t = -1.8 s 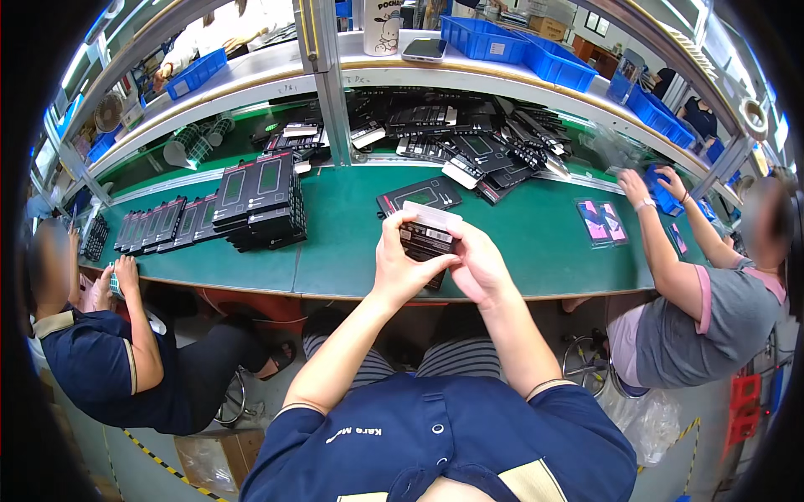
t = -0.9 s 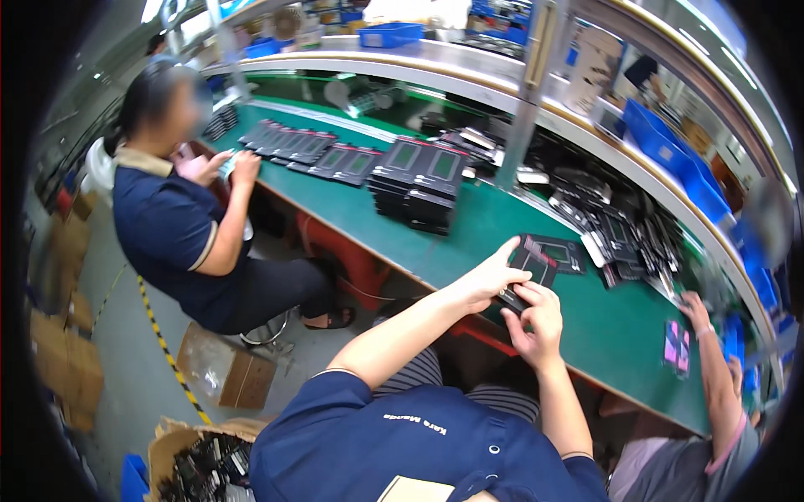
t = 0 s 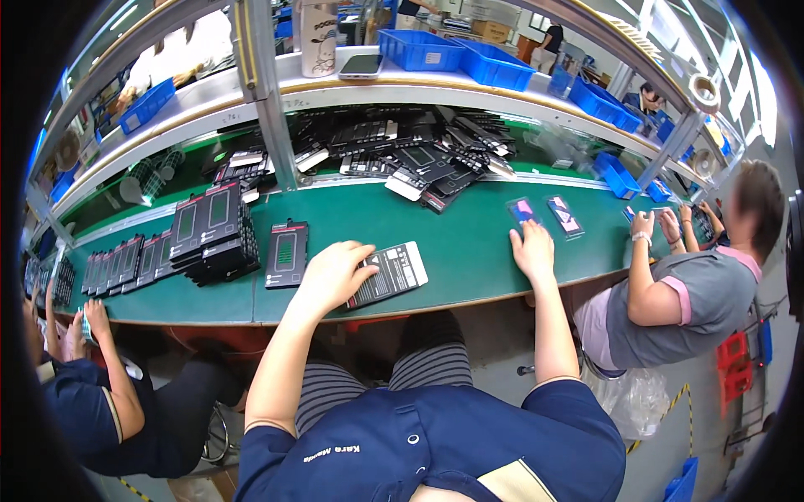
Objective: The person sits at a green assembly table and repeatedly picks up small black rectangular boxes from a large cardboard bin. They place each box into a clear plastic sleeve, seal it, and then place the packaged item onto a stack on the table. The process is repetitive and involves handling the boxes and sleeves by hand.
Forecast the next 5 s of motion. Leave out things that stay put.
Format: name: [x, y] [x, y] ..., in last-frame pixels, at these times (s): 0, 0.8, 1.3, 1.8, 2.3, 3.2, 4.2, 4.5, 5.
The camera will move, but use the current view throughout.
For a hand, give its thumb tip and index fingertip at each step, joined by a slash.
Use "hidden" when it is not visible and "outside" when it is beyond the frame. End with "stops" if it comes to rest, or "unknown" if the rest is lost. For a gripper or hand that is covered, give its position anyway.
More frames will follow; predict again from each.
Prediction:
black retail box: [381, 275] [370, 241] [369, 260] [373, 258] [292, 246] [279, 251] stops
black retail box: hidden hidden hidden hidden hidden [410, 227] [385, 249] [386, 259] [387, 260]
clear sleeve with pink and blue item: [564, 216] [564, 216] [564, 216] [564, 216] [564, 216] [481, 243] hidden hidden hidden
left hand: [385, 277]/[376, 248] [406, 262]/[362, 214] [364, 238]/[349, 226] [358, 240]/[348, 232] [326, 275]/[321, 250] [393, 255]/[391, 228] [417, 258]/[369, 219] [375, 226]/[362, 220] [377, 235]/[374, 230]
right hand: [511, 238]/[523, 228] [415, 241]/[406, 213] [391, 233]/[394, 226] [371, 259]/[396, 238] [409, 185]/[403, 158] [479, 259]/[491, 247] [411, 230]/[390, 222] [404, 233]/[401, 223] [394, 246]/[410, 233]

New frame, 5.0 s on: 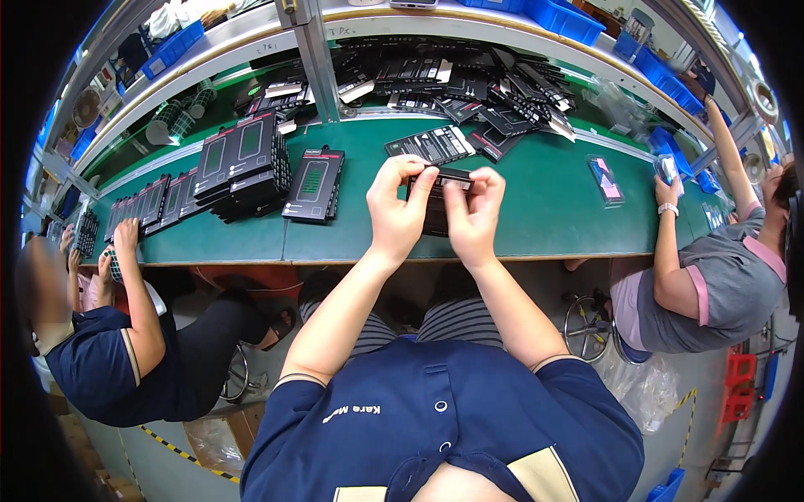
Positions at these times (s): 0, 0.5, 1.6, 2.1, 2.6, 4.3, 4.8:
black retail box: [438, 201] [319, 174] [313, 185] [313, 185] [313, 185] hidden hidden
black retail box: [431, 146] [429, 147] [434, 225] [450, 199] [428, 207] [293, 174] [293, 174]
clear sleeve with pink and blue item: [604, 179] [604, 179] [488, 229] hidden hidden hidden hidden
left hand: [426, 172]/[424, 167] [313, 171]/[307, 150] [436, 254]/[432, 201] [461, 231]/[438, 168] [417, 177]/[405, 174] [396, 211]/[374, 184] [320, 374]/[307, 355]
right hand: [444, 187]/[464, 174] [405, 196]/[417, 155] [491, 257]/[491, 234] [481, 189]/[487, 148] [446, 187]/[450, 174] [340, 162]/[345, 163] [342, 207]/[333, 168]

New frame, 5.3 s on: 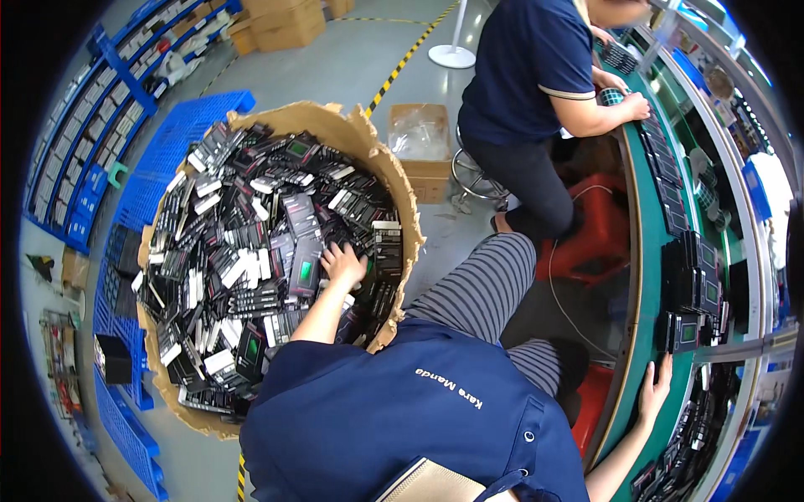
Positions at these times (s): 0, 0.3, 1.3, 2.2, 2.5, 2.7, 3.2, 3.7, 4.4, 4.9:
bunch of flat black boxes: hidden hidden hidden [356, 158] [569, 270] [593, 320] [607, 381] [706, 414] hidden hidden
left hand: [366, 257]/[349, 247] [386, 276]/[379, 272] [385, 261]/[376, 248] [336, 132]/[346, 125] [528, 233]/[539, 228] [571, 282]/[582, 282] [565, 349]/[578, 323] [490, 188]/[495, 170] [328, 292]/[309, 273] [344, 340]/[320, 285]
right hand: [653, 365]/[666, 353] [650, 359]/[664, 350] [644, 353]/[661, 346] [636, 359]/[662, 357] [526, 346]/[544, 296] [521, 374]/[547, 342] [552, 383]/[594, 370] [662, 429]/[699, 409] [653, 384]/[661, 380] [610, 374]/[611, 371]

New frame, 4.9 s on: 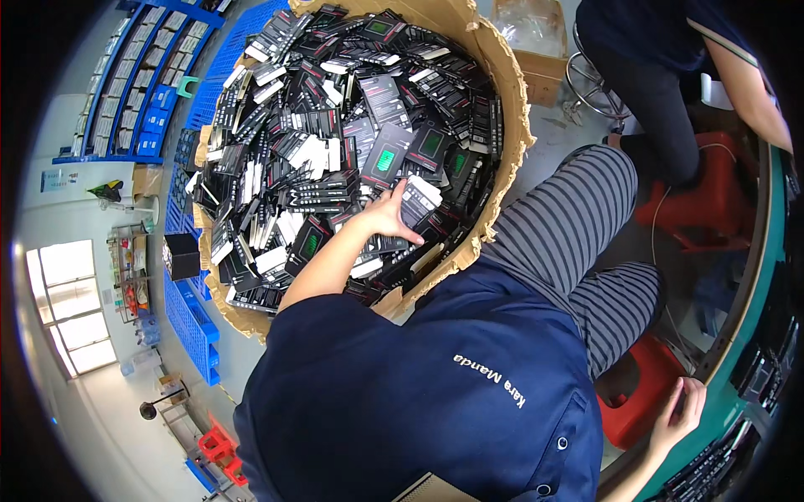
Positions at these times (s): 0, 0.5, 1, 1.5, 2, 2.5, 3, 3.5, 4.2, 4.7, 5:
bunch of flat black boxes: [416, 205] [416, 208] [418, 208] [422, 208] [416, 190] [378, 135] [368, 23] [764, 336] [690, 490] [693, 467] [693, 467]
left hand: [418, 245]/[400, 179] [411, 242]/[396, 190] [417, 239]/[400, 192] [424, 233]/[407, 196] [419, 216]/[397, 182] [380, 144]/[350, 124] [325, 24]/[328, 19] unknown
right hand: [681, 384]/[683, 381] [674, 383]/[677, 379] [672, 383]/[675, 379] [670, 382]/[673, 376] [669, 382]/[673, 376] [670, 382]/[673, 376] [659, 392]/[663, 389] [620, 447]/[626, 451] [604, 492]/[599, 497] [607, 485]/[607, 492] [628, 426]/[670, 420]

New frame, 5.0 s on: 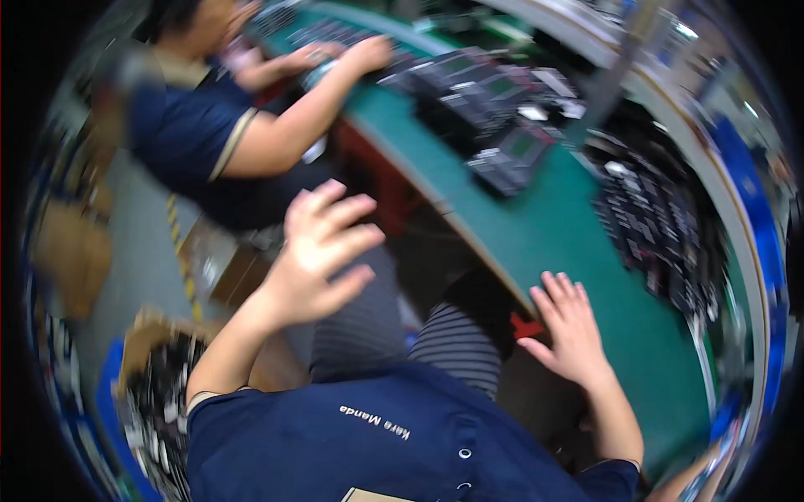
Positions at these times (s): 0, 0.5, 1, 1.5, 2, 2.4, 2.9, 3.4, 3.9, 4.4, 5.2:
bunch of flat black boxes: hidden hidden hidden hidden hidden hidden [264, 404] [283, 399] [274, 390] [267, 392] [254, 382]
left hand: [354, 275]/[366, 240] [300, 454]/[282, 448] [285, 437]/[271, 438] [333, 445]/[317, 435] [344, 441]/[319, 427] [345, 441]/[328, 427] [279, 420]/[263, 402] [279, 396]/[270, 395] [262, 374]/[258, 392] [256, 384]/[250, 386] [246, 377]/[225, 381]
right hand: [527, 340]/[539, 290] [482, 267]/[452, 232] [477, 255]/[446, 229] [479, 255]/[452, 231] [481, 256]/[456, 235] [482, 259]/[459, 237] [485, 259]/[461, 237] [481, 260]/[461, 236] stops

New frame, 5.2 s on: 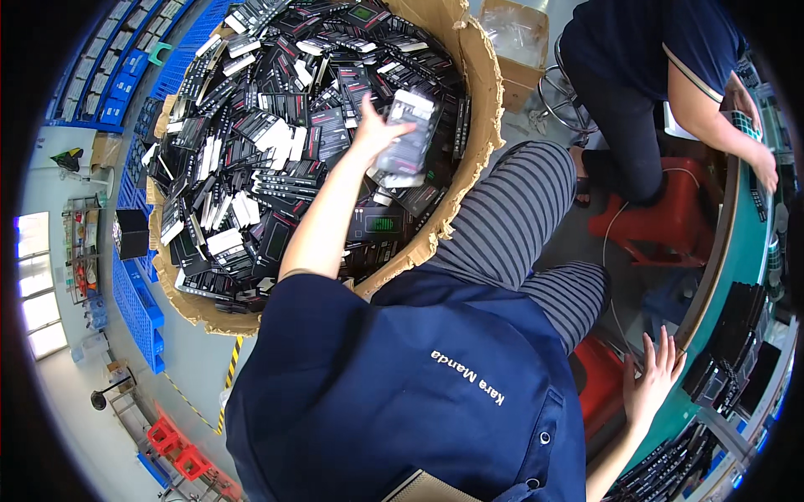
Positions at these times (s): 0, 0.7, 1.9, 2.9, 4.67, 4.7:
bunch of flat black boxes: [406, 138] [416, 146] hidden hidden outside outside
left hand: [411, 128]/[385, 102] [440, 171]/[418, 141] [702, 114]/[711, 98] [670, 19]/[673, 2] outside outside
right hand: [634, 358]/[651, 336] [629, 359]/[650, 338] [618, 320]/[632, 310] [613, 330]/[626, 321] [637, 421]/[637, 420] [637, 421]/[638, 420]

